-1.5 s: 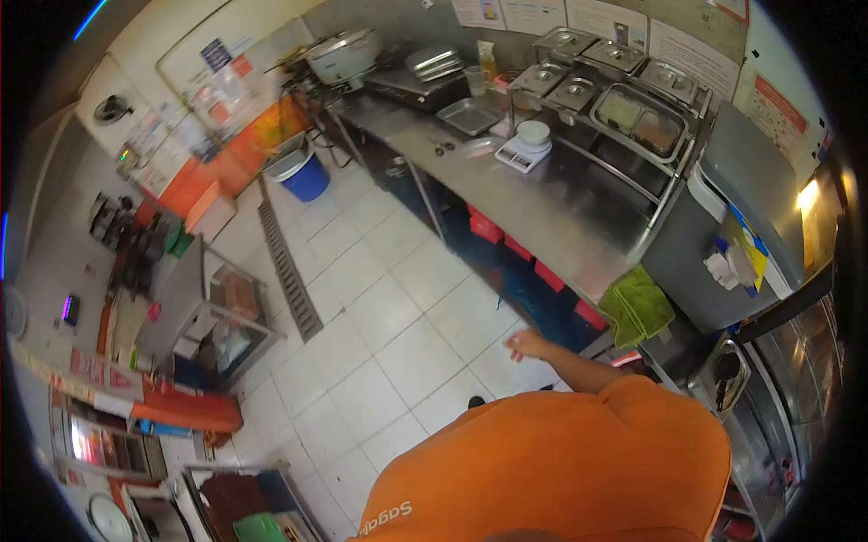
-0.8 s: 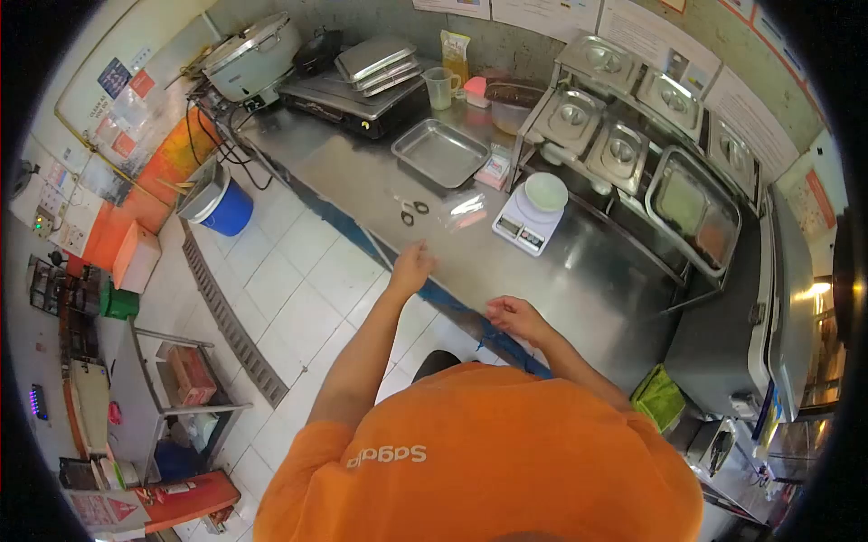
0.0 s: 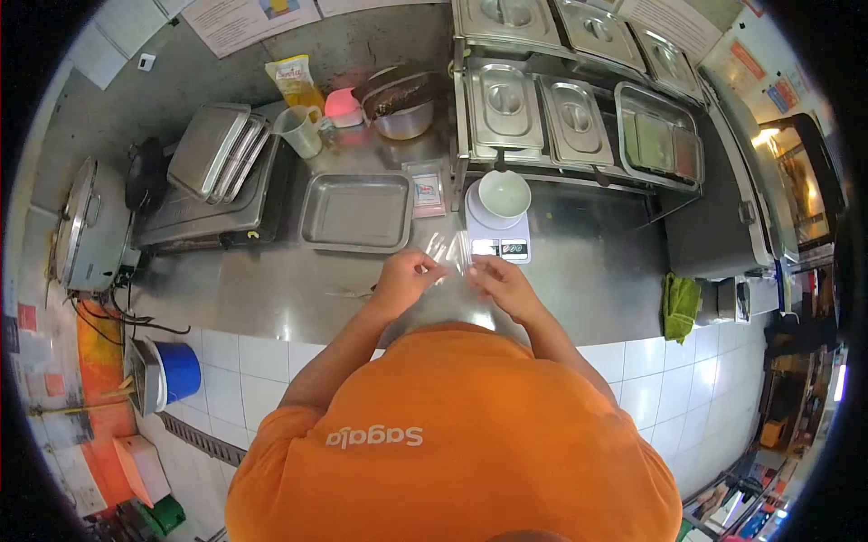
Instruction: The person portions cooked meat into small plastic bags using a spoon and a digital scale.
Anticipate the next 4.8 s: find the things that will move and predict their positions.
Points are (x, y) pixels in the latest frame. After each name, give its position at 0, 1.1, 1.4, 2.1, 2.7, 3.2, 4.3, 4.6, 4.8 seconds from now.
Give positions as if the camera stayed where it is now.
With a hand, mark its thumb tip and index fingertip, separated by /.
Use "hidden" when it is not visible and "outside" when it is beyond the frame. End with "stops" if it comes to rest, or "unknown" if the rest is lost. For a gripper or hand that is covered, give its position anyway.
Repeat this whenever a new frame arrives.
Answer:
small clear plastic bag: (452, 253) (441, 257) (454, 284) (384, 259) (367, 245) (359, 255) (335, 262) (341, 264) (343, 268)
steel pan lid: (505, 107) (505, 107) (505, 107) (502, 100) (559, 285) stops
black serving spoon: (500, 160) (500, 160) (500, 160) (500, 160) (500, 160) (500, 160) (511, 121) (509, 127) (517, 125)
left hand: (445, 273)/(433, 271) (441, 283)/(431, 281) (461, 304)/(461, 259) (406, 274)/(389, 243) (341, 225)/(379, 225) (338, 231)/(371, 235) (310, 249)/(342, 239) (320, 251)/(347, 240) (325, 252)/(351, 241)
right hand: (473, 274)/(470, 267) (461, 278)/(458, 274) (455, 288)/(451, 267) (504, 92)/(513, 85) (601, 271)/(566, 277) (508, 183)/(510, 144) (516, 125)/(521, 122) (509, 123)/(510, 128) (534, 119)/(526, 122)

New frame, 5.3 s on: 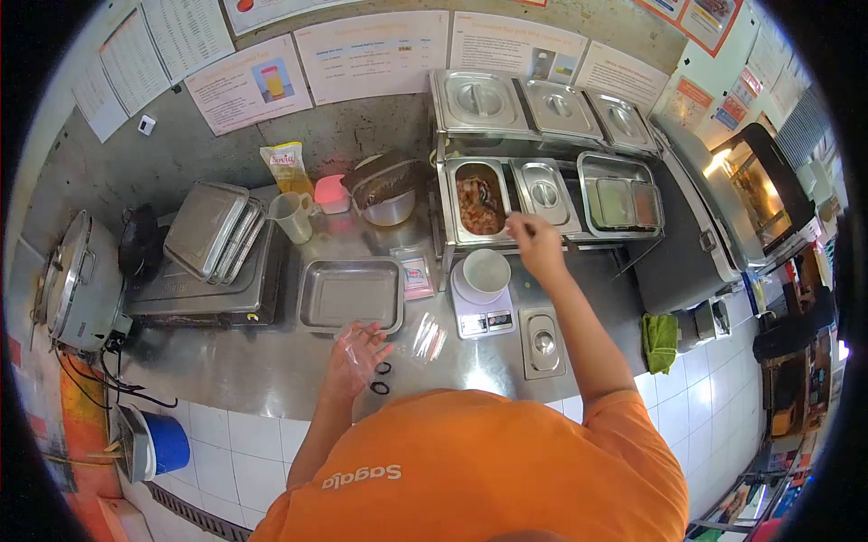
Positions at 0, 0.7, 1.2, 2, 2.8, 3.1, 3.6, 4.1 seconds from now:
small clear plastic bag: (357, 354) (363, 356) (363, 358) (371, 356) (405, 305) (442, 240) (479, 183) (481, 176)
black serving spoon: (500, 210) (491, 218) (509, 212) (490, 220) (519, 209) (523, 200) (526, 183) (515, 192)
left hand: (340, 338)/(361, 326) (347, 340)/(367, 327) (353, 334)/(369, 325) (364, 332)/(377, 325) (420, 311)/(415, 282) (465, 250)/(448, 213) (500, 192)/(470, 165) (506, 188)/(473, 157)
right hand: (515, 221)/(512, 217) (501, 217)/(498, 220) (527, 221)/(522, 218) (501, 220)/(497, 222) (553, 218)/(538, 215) (555, 214)/(540, 212) (560, 204)/(545, 197) (534, 225)/(532, 213)

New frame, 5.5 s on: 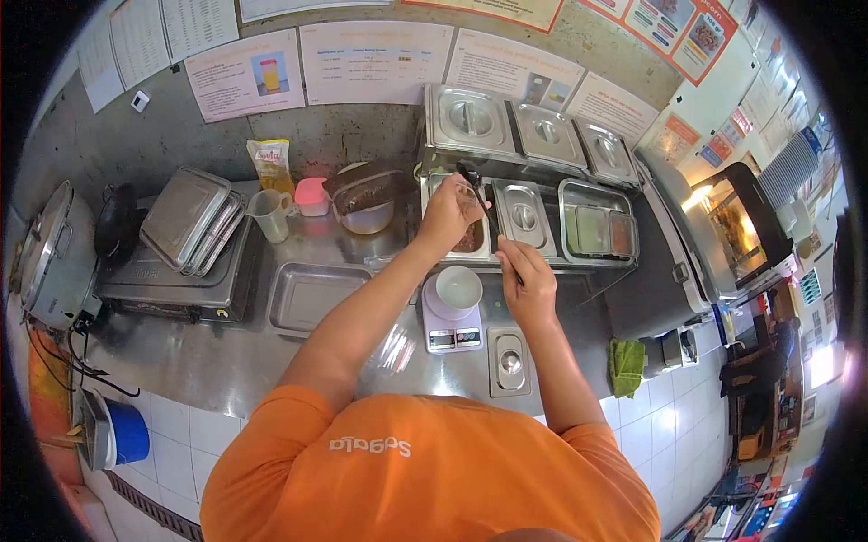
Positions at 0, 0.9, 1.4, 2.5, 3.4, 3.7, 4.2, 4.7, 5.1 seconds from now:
small clear plastic bag: (464, 201) (450, 203) (466, 216) (392, 272) (417, 330) (421, 339) (414, 359) (444, 310) (462, 303)
black serving spoon: (487, 210) (469, 244) stops
white digital scale: (453, 324) (453, 324) (453, 324) (453, 324) (450, 325) (452, 325) (449, 343) stops
left hand: (489, 207)/(467, 186) (469, 203)/(445, 180) (463, 211)/(457, 179) (422, 272)/(404, 256) (435, 336)/(424, 320) (437, 343)/(428, 333) (427, 366)/(421, 351) (460, 327)/(454, 304) (472, 313)/(467, 288)
right hand: (500, 257)/(502, 237) (468, 213)/(473, 190) (473, 209)/(475, 201) (472, 328)/(476, 326) (462, 350)/(465, 345) (476, 329)/(479, 318) (479, 336)/(487, 318) (487, 338)/(493, 322) (510, 354)/(518, 338)

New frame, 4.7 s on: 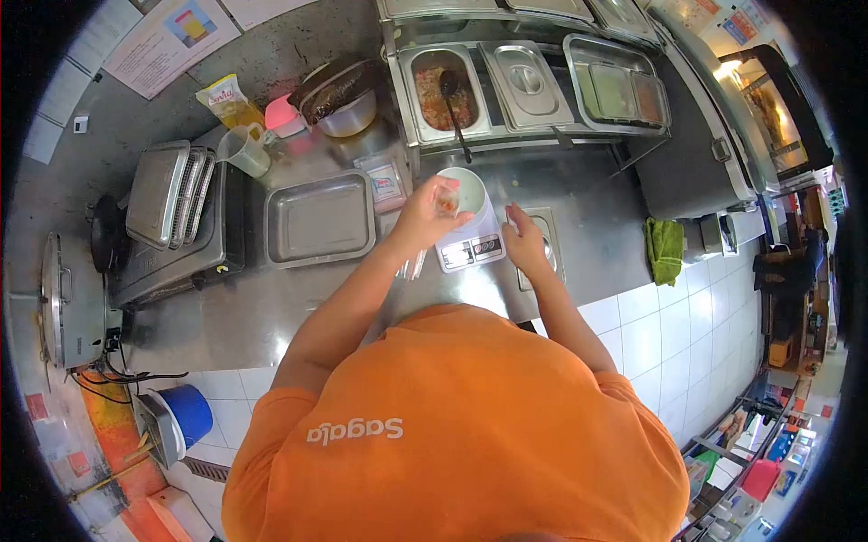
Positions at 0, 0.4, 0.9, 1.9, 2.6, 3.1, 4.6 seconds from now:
small clear plastic bag: (446, 202) (468, 190) (464, 196) (473, 191) (393, 216) (381, 211) (385, 159)
black serving spoon: (454, 115) (454, 115) (454, 115) (454, 115) (458, 79) (451, 105) (465, 105)
left hand: (468, 219)/(457, 192) (482, 199)/(471, 171) (483, 197)/(455, 152) (491, 211)/(482, 164) (423, 220)/(403, 211) (406, 212)/(382, 203) (421, 160)/(395, 140)
right hand: (506, 225)/(510, 206) (536, 242)/(542, 221) (536, 236)/(546, 218) (536, 223)/(544, 200) (491, 108)/(492, 108) (486, 113)/(484, 111) (493, 120)/(491, 114)

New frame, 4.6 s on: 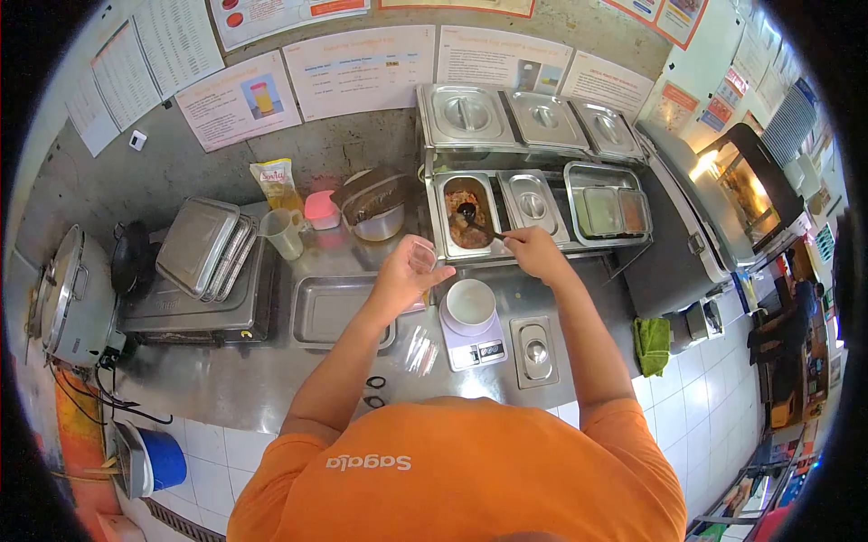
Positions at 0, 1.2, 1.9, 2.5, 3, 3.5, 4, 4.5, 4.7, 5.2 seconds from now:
small clear plastic bag: (423, 267) (467, 197) (465, 197) (444, 233) (426, 268) (371, 281) stops
black serving spoon: (484, 228) (493, 189) (502, 185) (466, 253) stops
left hand: (452, 272)/(431, 253) (494, 199)/(465, 188) (494, 200)/(464, 190) (463, 236)/(439, 223) (414, 239)/(422, 240) (366, 267)/(374, 269) (357, 282)/(345, 272) (421, 335)/(422, 313) (421, 331)/(422, 307) (431, 325)/(430, 322)
right hand: (506, 241)/(505, 236) (526, 233)/(519, 211) (530, 223)/(526, 207) (455, 235)/(463, 227) (433, 243)/(441, 227) (430, 340)/(429, 330) (431, 343)/(430, 333) (433, 329)/(434, 320) (435, 337)/(435, 336) (435, 328)/(442, 331)

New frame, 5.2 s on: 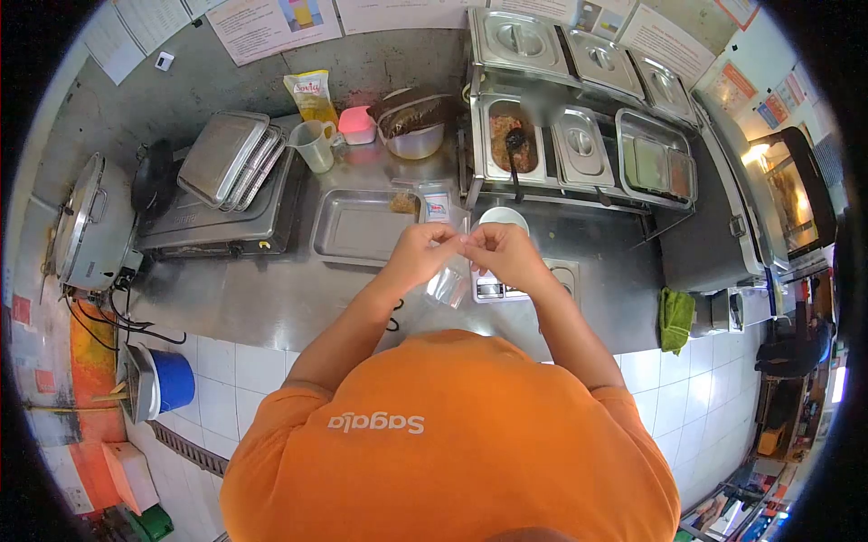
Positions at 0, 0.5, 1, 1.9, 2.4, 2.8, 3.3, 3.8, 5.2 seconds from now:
small clear plastic bag: (458, 257) (458, 249) (467, 240) (403, 223) (402, 228) (402, 230) (423, 210) (459, 162) (518, 114)
black serving spoon: (514, 164) (514, 164) (514, 164) (519, 139) (522, 149) (523, 155) (540, 153) (543, 151) (551, 114)
left hand: (461, 243)/(461, 240) (453, 244)/(445, 240) (473, 268)/(470, 216) (426, 245)/(410, 190) (423, 251)/(408, 198) (426, 253)/(405, 199) (441, 236)/(420, 180) (487, 185)/(462, 128) (540, 121)/(511, 96)
right hand: (465, 247)/(471, 252) (483, 242)/(482, 235) (477, 237)/(481, 216) (546, 152)/(546, 154) (550, 159)/(548, 160) (544, 157)/(543, 160) (560, 167)/(552, 168) (562, 167)/(552, 164) (575, 153)/(571, 132)

